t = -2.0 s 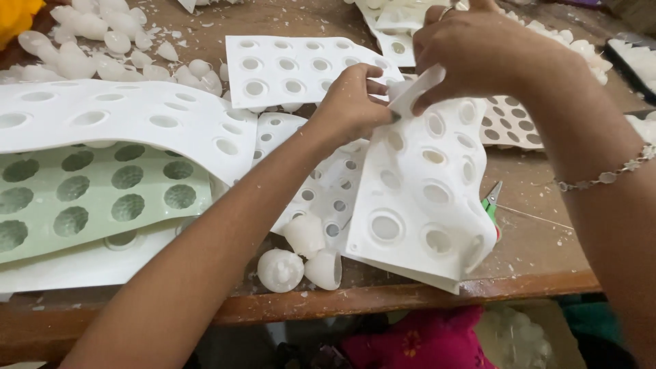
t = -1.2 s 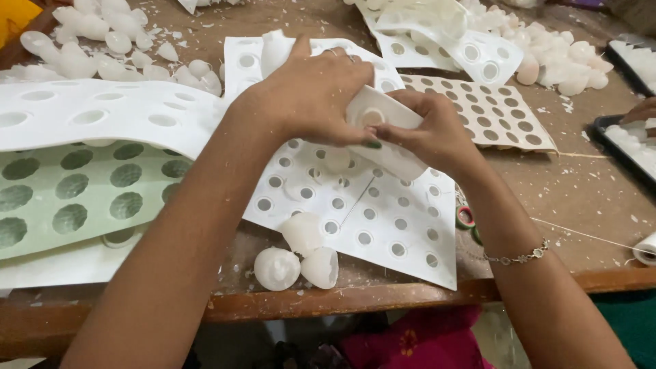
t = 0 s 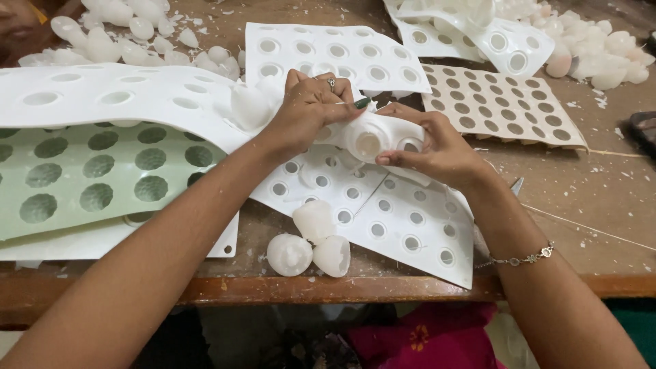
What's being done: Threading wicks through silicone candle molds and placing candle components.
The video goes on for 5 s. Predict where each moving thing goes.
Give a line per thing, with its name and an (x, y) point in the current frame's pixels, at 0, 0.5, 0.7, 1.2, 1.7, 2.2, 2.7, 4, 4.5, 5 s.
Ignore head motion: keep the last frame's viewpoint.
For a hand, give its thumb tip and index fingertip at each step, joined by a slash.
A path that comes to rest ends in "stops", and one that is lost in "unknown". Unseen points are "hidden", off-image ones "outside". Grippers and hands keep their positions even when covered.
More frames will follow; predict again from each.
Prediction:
white silicone mold with deep pointed cavities: (348, 125) (350, 129) (353, 128) (363, 117) (364, 113) (360, 117) (362, 128) (357, 129) (360, 124) (356, 129)
white cone-shaped wax candle: (367, 144) (370, 138) (371, 138) (378, 135) (382, 124) (396, 119) (397, 128) (369, 233) stops
left hand: (357, 114)/(347, 131) (357, 118)/(358, 124) (355, 117)/(361, 125) (372, 137)/(357, 122) (360, 114)/(361, 110) (371, 114)/(369, 133) (373, 113)/(359, 142) (375, 146)/(366, 125) (373, 140)/(362, 121) (374, 146)/(361, 125)
right hand: (377, 168)/(367, 130) (377, 161)/(375, 113) (381, 149)/(388, 121) (393, 129)/(393, 114) (404, 114)/(417, 118) (418, 109)/(429, 106) (417, 101)/(431, 112) unknown

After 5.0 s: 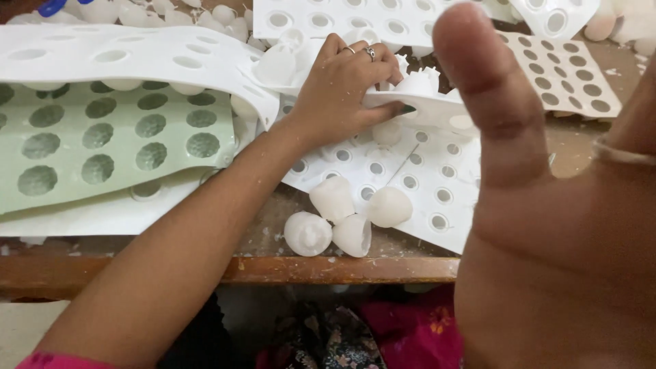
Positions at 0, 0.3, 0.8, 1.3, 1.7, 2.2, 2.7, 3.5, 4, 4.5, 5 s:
white silicone mold with deep pointed cavities: (384, 94) (387, 90) (419, 89) (431, 84) (430, 87) (417, 90) (420, 87) (420, 88) (424, 85) stops
white cone-shaped wax candle: hidden hidden hidden hidden hidden (456, 110) (459, 113) (447, 121) stops
left hand: (404, 113)/(390, 89) (393, 127)/(399, 86) (405, 106)/(419, 63) (425, 90)/(425, 85) (410, 105)/(410, 78) (410, 111)/(417, 87) (407, 116)/(417, 80) (397, 101)/(410, 87) (399, 98)/(402, 82) (409, 95)/(402, 80) (414, 100)/(403, 82)
right hand: (539, 143)/outside (430, 130)/(478, 23) (467, 126)/(480, 85) (432, 106)/(439, 66) (439, 90)/(430, 69) (441, 86)/(429, 73) (460, 73)/(439, 76) (451, 89)/(441, 89) (449, 93)/(444, 93) (447, 90)/(447, 88) (447, 88)/(448, 88)

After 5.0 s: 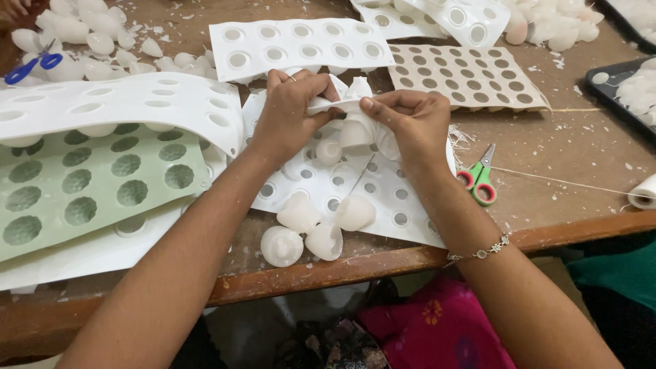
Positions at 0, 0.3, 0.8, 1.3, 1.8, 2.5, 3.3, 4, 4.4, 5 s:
white silicone mold with deep pointed cavities: (346, 100) (347, 101) (358, 98) (361, 80) (362, 94) (201, 22) outside outside outside outside
white cone-shaped wax candle: (356, 133) (324, 197) stops
left hand: (342, 116)/(330, 102) (338, 116)/(330, 101) (317, 116)/(337, 100) (313, 68)/(315, 10) (330, 95)/(364, 33) (184, 23)/(198, 59) outside outside (263, 81)/(303, 37) (273, 84)/(288, 25)
right hand: (364, 103)/(367, 103) (355, 107)/(361, 108) (355, 120)/(373, 96) (414, 197)/(413, 107) (414, 154)/(411, 133) (438, 117)/(425, 115) (420, 132)/(412, 127) (420, 135)/(414, 131) stops

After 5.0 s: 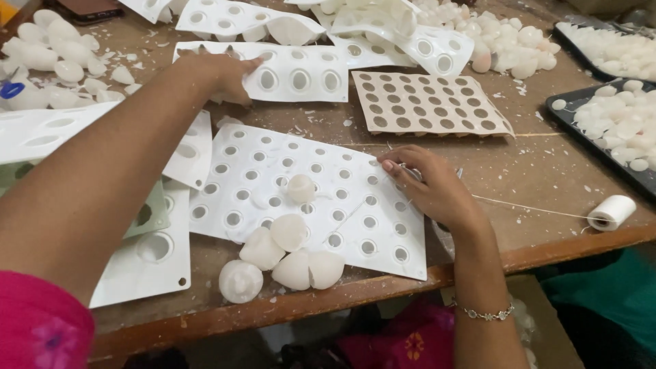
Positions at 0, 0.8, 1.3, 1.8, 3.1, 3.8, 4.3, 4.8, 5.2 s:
white silicone mold with two rows of cavities: (266, 72) (241, 68) stops
large white silicone mold with fifteen cavities: (56, 133) (56, 133) (56, 133) (56, 133) (56, 133) (56, 133) (133, 87) (311, 48) (338, 59)
long metal needle: (348, 215) (337, 218) (374, 170) (399, 143) hidden (384, 205) stops
white cone-shaped wax candle: (289, 232) (282, 224) (285, 228) (287, 234) (254, 221) (217, 246) stops
small rounded wax candle: (300, 189) (300, 189) (300, 189) (300, 189) (310, 211) hidden hidden hidden hidden
left hand: (248, 111)/(264, 54) (275, 256)/(275, 204) (277, 253)/(278, 211) (297, 253)/(298, 216) (263, 233)/(265, 206) (220, 180)/(210, 118) (107, 66)/(112, 70) outside/(353, 8) (389, 109)/(386, 87)
right hand: (385, 166)/(383, 161) (341, 232)/(327, 216) (372, 170)/(370, 162) (395, 156)/(389, 155) (297, 232)/(290, 203) (281, 244)/(272, 198) (314, 204)/(295, 186) (312, 209)/(303, 191) (310, 206)/(306, 195)

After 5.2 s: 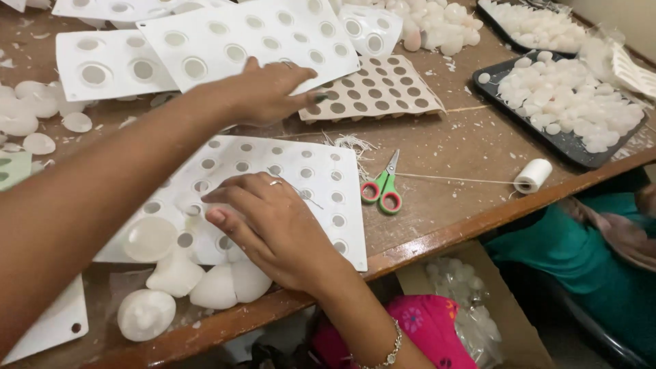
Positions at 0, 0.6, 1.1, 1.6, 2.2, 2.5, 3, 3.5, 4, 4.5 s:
green silicone mold: (12, 167) (12, 167) outside outside hidden hidden hidden hidden hidden hidden
left hand: (315, 99)/(313, 75) outside outside outside outside outside outside outside outside outside
right hand: (215, 215)/(216, 201) (211, 211)/(215, 205) (204, 213)/(207, 202) stops

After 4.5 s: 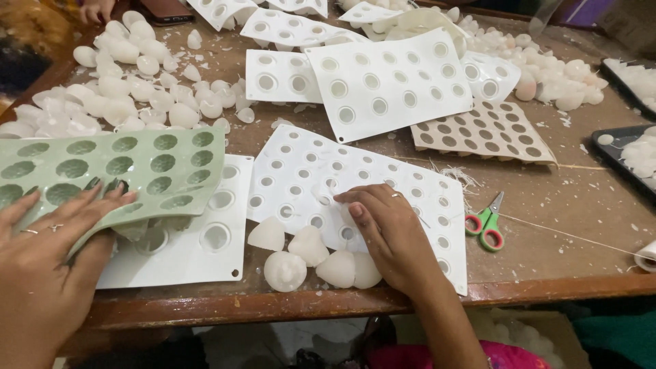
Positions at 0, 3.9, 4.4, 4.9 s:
green silicone mold: (111, 174) hidden (452, 84) (457, 105)
left hand: (108, 227)/(124, 204) (126, 215)/(116, 182) unknown

